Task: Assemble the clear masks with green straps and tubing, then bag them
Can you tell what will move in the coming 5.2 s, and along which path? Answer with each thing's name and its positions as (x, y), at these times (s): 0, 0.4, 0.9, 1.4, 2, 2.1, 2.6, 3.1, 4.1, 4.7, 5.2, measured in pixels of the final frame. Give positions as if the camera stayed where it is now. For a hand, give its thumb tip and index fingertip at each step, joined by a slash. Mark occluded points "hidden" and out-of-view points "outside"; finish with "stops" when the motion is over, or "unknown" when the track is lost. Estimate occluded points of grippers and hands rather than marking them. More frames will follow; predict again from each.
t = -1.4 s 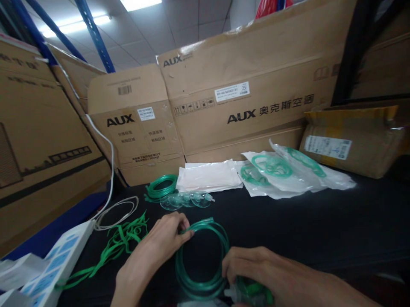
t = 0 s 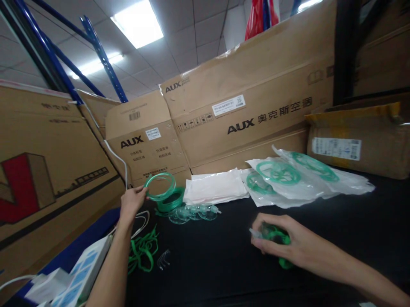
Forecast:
coil of green tubing: (180, 217) (169, 198) stops
clear oxygen mask: (269, 234) (240, 241) (227, 237) (227, 237) (232, 234) (229, 228) (214, 218) (220, 218) (217, 220) (213, 222) (219, 211)
green elastic strap: (281, 242) (246, 245) (230, 236) (230, 236) (237, 237) (232, 234) (217, 231) (222, 237) (221, 234) (214, 234) (215, 222)
right hand: (250, 241)/(255, 241) (234, 253)/(227, 233) outside/(186, 292) (186, 281)/(194, 287) (234, 225)/(226, 220) (230, 219)/(227, 217) (221, 216)/(217, 216) (223, 211)/(221, 214) (222, 217)/(219, 218) (219, 223)/(217, 223) (227, 205)/(221, 207)

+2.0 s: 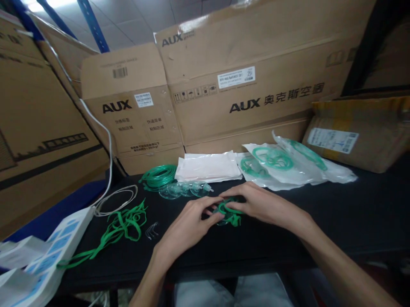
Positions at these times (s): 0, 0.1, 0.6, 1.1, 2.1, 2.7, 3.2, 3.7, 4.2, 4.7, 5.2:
clear oxygen mask: (225, 211) (223, 205) (210, 195) (217, 195) (213, 197) (208, 199) (215, 188) (216, 183) (227, 173) (217, 186) (216, 190)
green elastic strap: (231, 214) (226, 211) (213, 207) (217, 214) (217, 211) (210, 210) (211, 199) (210, 201) (209, 212) (206, 218) (202, 204)
left hand: (223, 213)/(228, 200) (215, 203)/(223, 193) (208, 191)/(208, 202) (212, 207)/(210, 220) (209, 201)/(209, 204) (207, 195)/(207, 202) (207, 197)/(206, 199) (208, 196)/(208, 195) (191, 192)/(185, 189) (210, 195)/(213, 198) (208, 200)/(208, 206)
right hand: (227, 203)/(219, 198) (225, 197)/(221, 196) (217, 193)/(212, 193) (219, 189)/(216, 192) (218, 194)/(214, 196) (215, 200)/(211, 200) (223, 184)/(217, 185) (227, 180)/(214, 173) (237, 170)/(226, 162) (216, 190)/(209, 172) (218, 197)/(207, 184)

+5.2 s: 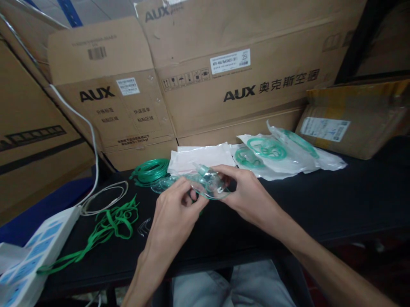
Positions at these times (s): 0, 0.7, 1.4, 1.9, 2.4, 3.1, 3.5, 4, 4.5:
clear oxygen mask: (210, 182) (212, 179) (210, 183) (219, 175) (223, 169) (229, 166) (212, 176) (197, 179) (192, 187)
green elastic strap: (195, 197) (190, 197) (193, 201) (205, 197) (182, 205) (100, 186) (116, 214) stops
metal nose clip: (219, 189) (224, 186) (220, 188) hidden hidden hidden (224, 180) (198, 189) (189, 196)
left hand: (202, 193)/(202, 199) (204, 188)/(204, 198) (204, 189)/(201, 197) (202, 195)/(202, 202) (187, 208)/(182, 207) (102, 194)/(99, 202) (189, 183)/(191, 180) (192, 173)/(198, 172) (186, 174)/(199, 177)
right hand: (213, 190)/(201, 176) (212, 189)/(202, 176) (210, 191)/(199, 179) (225, 180)/(213, 167) (229, 172)/(219, 162) (232, 168)/(224, 159) (218, 176)/(210, 167) (199, 197)/(195, 160) (196, 187)/(195, 173)

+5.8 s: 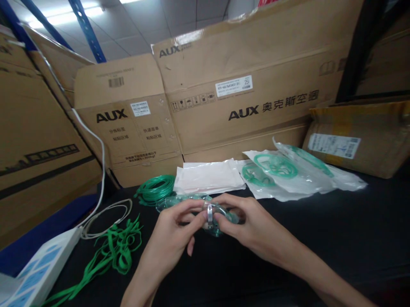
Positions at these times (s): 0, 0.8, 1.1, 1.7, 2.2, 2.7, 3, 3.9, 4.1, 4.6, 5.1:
clear oxygen mask: (218, 217) (220, 218) (219, 221) (226, 228) (226, 224) (225, 217) (226, 220) (234, 220) (236, 214) (223, 192) (205, 199)
metal nose clip: (210, 214) (211, 205) (210, 206) (214, 210) (213, 216) (208, 219) (209, 221) (150, 262) (149, 262) hidden hidden
left hand: (210, 211)/(209, 205) (214, 211)/(204, 194) (212, 213)/(212, 198) (215, 217)/(213, 200) (215, 224)/(216, 201) (213, 227)/(217, 205) (212, 231)/(217, 209) (162, 255)/(162, 227) (156, 263)/(160, 233) (194, 200)/(198, 192) (194, 200)/(197, 193)
right hand: (213, 217)/(206, 214) (215, 209)/(200, 205) (215, 212)/(199, 209) (217, 210)/(205, 216) (215, 207)/(213, 217) (218, 222)/(213, 211) (217, 215)/(218, 218) (226, 211)/(226, 213) (231, 206)/(230, 205) (225, 198)/(220, 184) (212, 201)/(205, 192)

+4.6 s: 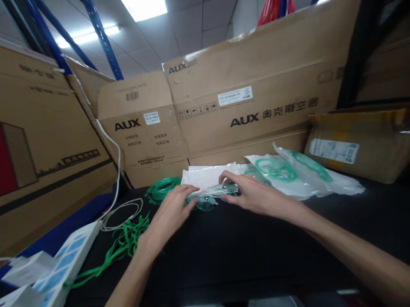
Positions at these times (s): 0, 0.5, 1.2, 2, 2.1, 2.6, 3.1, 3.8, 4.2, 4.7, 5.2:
clear oxygen mask: (221, 191) (207, 198) (203, 198) (204, 200) (204, 200) hidden hidden hidden hidden hidden hidden
white and clear pouch: (316, 171) (316, 171) (316, 171) (322, 156) (325, 145) (177, 185) (196, 188) (195, 186) (195, 185) (198, 186) (194, 184)
mask with green strap and coiled tubing attached: (311, 166) (311, 166) (311, 166) (322, 156) (323, 146) (177, 184) (196, 184) (198, 182) (198, 181) (202, 182) (198, 181)
left hand: (198, 199)/(201, 192) (198, 200)/(201, 193) (197, 198)/(200, 192) (246, 233)/(250, 223) (246, 233)/(249, 218) (192, 194)/(202, 182) (189, 191)/(190, 179) (185, 190)/(185, 178) stops
right hand: (224, 197)/(221, 186) (214, 201)/(208, 192) (211, 201)/(204, 195) (306, 138)/(316, 145) (306, 125)/(316, 129) (208, 184)/(204, 185) (245, 181)/(243, 188) (234, 211)/(234, 192) (237, 203)/(237, 192) (233, 194)/(251, 202) (235, 196)/(235, 196)

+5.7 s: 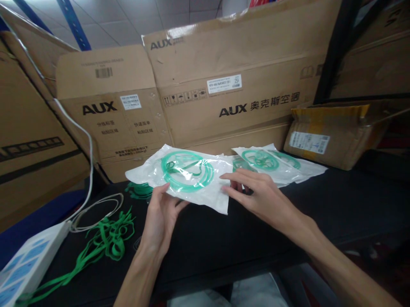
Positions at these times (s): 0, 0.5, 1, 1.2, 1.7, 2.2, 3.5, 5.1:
white and clear pouch: (183, 175) (181, 175) (179, 174) (179, 171) (199, 177) (183, 169) (196, 169) (182, 172)
mask with green strap and coiled tubing attached: (187, 171) (186, 169) (186, 167) (187, 163) (211, 171) (227, 172) (266, 173) (225, 226)
left hand: (172, 181)/(173, 168) (169, 181)/(171, 169) (170, 182)/(172, 168) (173, 182)/(177, 171) (193, 187)/(195, 191) (164, 181)/(170, 178) (180, 164)/(176, 161) (269, 135)/(281, 135)
right hand: (224, 190)/(219, 183) (228, 182)/(222, 180) (227, 175)/(234, 178) (225, 172)/(224, 167) (229, 172)/(225, 174) (248, 165)/(254, 174) (279, 177)/(282, 195) (193, 194)/(179, 197)

